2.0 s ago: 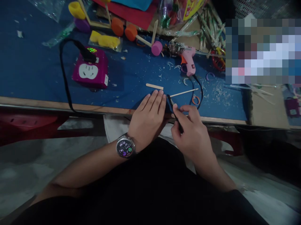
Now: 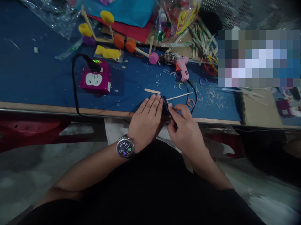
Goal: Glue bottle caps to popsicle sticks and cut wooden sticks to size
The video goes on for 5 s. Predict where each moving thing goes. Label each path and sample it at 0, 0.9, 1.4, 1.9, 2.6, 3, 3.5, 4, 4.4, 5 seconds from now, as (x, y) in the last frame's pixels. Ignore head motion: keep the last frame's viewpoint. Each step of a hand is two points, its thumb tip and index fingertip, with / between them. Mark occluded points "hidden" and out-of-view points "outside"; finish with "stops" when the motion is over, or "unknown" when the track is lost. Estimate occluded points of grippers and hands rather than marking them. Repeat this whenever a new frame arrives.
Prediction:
red and black utility knife: (169, 112) (170, 113) (170, 112) (171, 114) (172, 113) (173, 115) (190, 112) (177, 115) (174, 112) (172, 112)
right hand: (173, 122)/(167, 107) (173, 121)/(167, 106) (174, 121)/(167, 106) (175, 122)/(167, 108) (174, 121)/(169, 106) (174, 122)/(171, 107) (192, 122)/(191, 106) (177, 123)/(176, 106) (178, 122)/(174, 104) (176, 121)/(173, 103)

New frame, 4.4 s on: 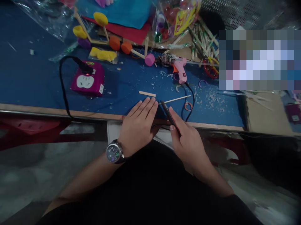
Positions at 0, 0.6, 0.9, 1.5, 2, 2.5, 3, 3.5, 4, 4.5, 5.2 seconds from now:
red and black utility knife: (169, 116) (167, 116) (168, 116) (165, 117) (163, 112) (162, 111) (162, 112) (161, 111) (161, 110) (162, 113) (161, 110)
left hand: (159, 123)/(160, 102) (159, 123)/(160, 102) (160, 123)/(160, 102) (160, 123)/(160, 102) (159, 122)/(159, 101) (151, 117)/(158, 101) (154, 118)/(157, 100) (154, 118)/(157, 101) (152, 118)/(158, 101) stops
right hand: (173, 126)/(169, 107) (171, 126)/(168, 107) (172, 126)/(170, 107) (166, 129)/(166, 108) (167, 128)/(164, 107) (167, 128)/(165, 106) (167, 129)/(164, 106) (166, 128)/(163, 106) (166, 129)/(164, 106) (166, 130)/(164, 107) (165, 125)/(163, 103)

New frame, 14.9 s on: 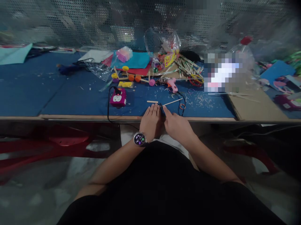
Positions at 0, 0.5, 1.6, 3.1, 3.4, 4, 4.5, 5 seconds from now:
red and black utility knife: (163, 112) (169, 119) (170, 115) stops
right hand: (167, 119)/(164, 107) (172, 126)/(168, 113) (172, 121)/(168, 110) (169, 120)/(165, 109) (169, 120)/(166, 107) (170, 119)/(166, 108) (172, 119)/(168, 108) (168, 122)/(166, 109)

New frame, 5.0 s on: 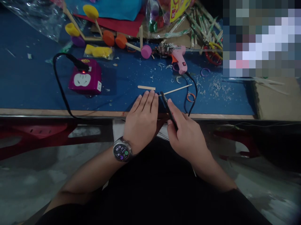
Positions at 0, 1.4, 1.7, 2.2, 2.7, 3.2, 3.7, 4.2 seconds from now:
red and black utility knife: (169, 111) (170, 108) (168, 108) (165, 106) stops
left hand: (162, 115)/(158, 94) (161, 115)/(158, 94) (156, 113)/(157, 95) (161, 114)/(157, 94) (157, 112)/(157, 93) (160, 115)/(157, 93) (158, 112)/(157, 92) (156, 110)/(156, 91)

